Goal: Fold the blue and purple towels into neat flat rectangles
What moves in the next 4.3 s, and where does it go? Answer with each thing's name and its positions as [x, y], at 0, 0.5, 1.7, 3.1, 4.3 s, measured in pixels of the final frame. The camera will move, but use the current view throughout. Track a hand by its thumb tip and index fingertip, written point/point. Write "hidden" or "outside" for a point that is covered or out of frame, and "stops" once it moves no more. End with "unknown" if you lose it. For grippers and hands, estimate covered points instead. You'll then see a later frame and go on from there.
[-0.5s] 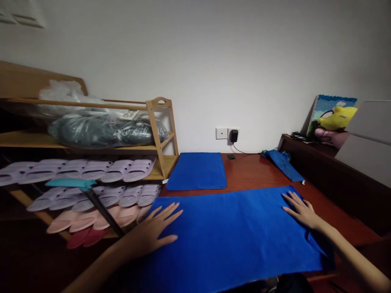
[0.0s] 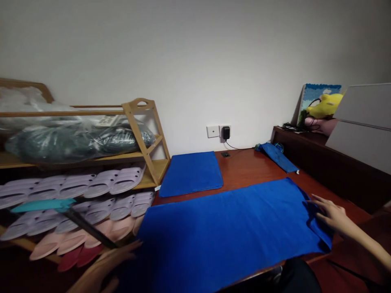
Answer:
dark blue towel: [227, 232] [231, 230] [225, 214] [233, 218] [233, 218]
left hand: [117, 274]/[138, 256] [162, 232]/[163, 214] [154, 192]/[154, 188] [163, 250]/[169, 225] [240, 190]/[238, 180]
right hand: [317, 212]/[307, 201] [287, 189]/[285, 182] [277, 169]/[278, 167] [333, 217]/[327, 199] [241, 266]/[245, 234]

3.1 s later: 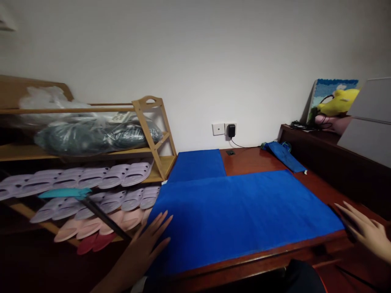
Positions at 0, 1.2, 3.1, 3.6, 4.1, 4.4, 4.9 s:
dark blue towel: [235, 216] [235, 216] [233, 211] [238, 214] [256, 211] [259, 217] [277, 223]
left hand: [168, 240]/[174, 217] [244, 188]/[242, 178] [237, 177]/[234, 177] [238, 172]/[235, 170] [235, 171]/[240, 166] [231, 174]/[235, 169] [228, 159]/[229, 158]
right hand: [344, 221]/[337, 202] [242, 262]/[248, 232] unknown

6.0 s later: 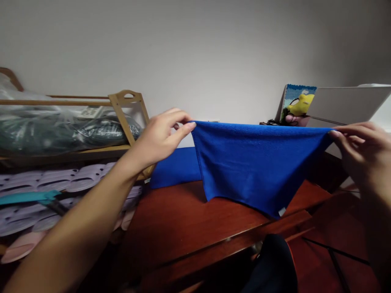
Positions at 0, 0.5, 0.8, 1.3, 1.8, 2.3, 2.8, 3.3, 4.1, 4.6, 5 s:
dark blue towel: [254, 164] [232, 202] [215, 218] [212, 210] [209, 203] [210, 209] [210, 209] [210, 209] [210, 209] [210, 209] [210, 204]
left hand: [196, 124]/[195, 129] [159, 141]/[162, 147] [173, 168]/[172, 174] [177, 172]/[175, 176] [174, 169]/[176, 172] [194, 180]/[191, 169] [192, 198]/[192, 181] [179, 235]/[187, 209] [201, 174]/[199, 168] [182, 172]/[181, 169] [179, 173]/[175, 173]
right hand: [332, 133]/[332, 128] [312, 142]/[310, 139] [253, 162]/[253, 164] [228, 166]/[231, 168] [225, 162]/[226, 164] [217, 175]/[218, 166] [223, 189]/[221, 175] [242, 218]/[233, 199] [207, 174]/[208, 166] [223, 166]/[223, 163] [226, 166]/[227, 165]

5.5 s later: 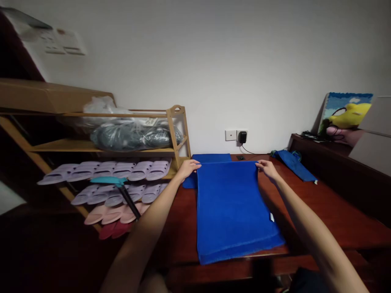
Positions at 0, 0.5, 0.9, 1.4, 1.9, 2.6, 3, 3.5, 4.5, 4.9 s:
dark blue towel: [232, 208] [217, 193] [210, 174] [208, 160] [208, 163] [211, 171] stops
left hand: [203, 165]/[200, 164] [190, 153]/[188, 153] [184, 141]/[183, 141] [180, 129]/[179, 129] [188, 137]/[188, 136] [202, 160]/[199, 157] [202, 159]/[199, 156] [202, 161]/[200, 158] [209, 176]/[205, 169] [208, 175]/[206, 169]
right hand: [255, 163]/[257, 166] [248, 152]/[250, 154] [242, 140]/[244, 143] [239, 128]/[241, 132] [228, 135]/[231, 139] [216, 159]/[219, 156] [217, 159]/[221, 155] [215, 163]/[217, 159] [291, 175]/[296, 171] [296, 182]/[295, 179]

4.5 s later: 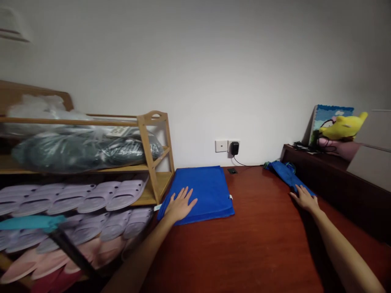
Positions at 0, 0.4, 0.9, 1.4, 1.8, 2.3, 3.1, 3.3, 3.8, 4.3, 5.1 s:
lighter blue stained towel: [290, 177] [289, 181] [287, 205] [274, 251] [277, 264] [288, 265] [263, 259] [250, 262] [236, 241] [263, 254] [271, 267]
left hand: [197, 199]/[193, 189] [196, 198]/[194, 190] [222, 226]/[231, 217] [236, 232]/[253, 222] [243, 223]/[255, 220] [247, 256]/[247, 251] [216, 285]/[217, 292] [194, 284]/[205, 286] [196, 228]/[200, 224] [241, 258]/[241, 237] outside
right hand: [291, 193]/[295, 186] [298, 201]/[296, 197] [293, 235]/[290, 235] outside outside outside outside/[316, 289] [314, 289]/[300, 277] [276, 229]/[273, 229] [298, 253]/[301, 252] [278, 262]/[266, 237]

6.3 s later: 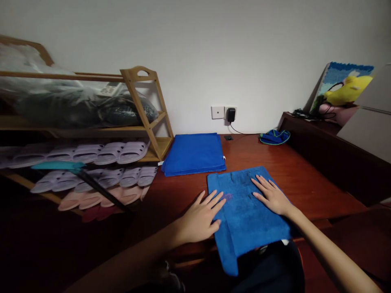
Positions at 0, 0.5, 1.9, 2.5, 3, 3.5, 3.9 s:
lighter blue stained towel: [247, 213] [264, 202] [272, 202] [254, 207] [233, 210] [228, 211] [230, 208]
left hand: [219, 221]/[229, 201] [219, 207]/[226, 197] [246, 179]/[243, 173] [215, 197]/[222, 191] [161, 205]/[172, 199] [154, 199]/[163, 184] [167, 200]/[167, 184]

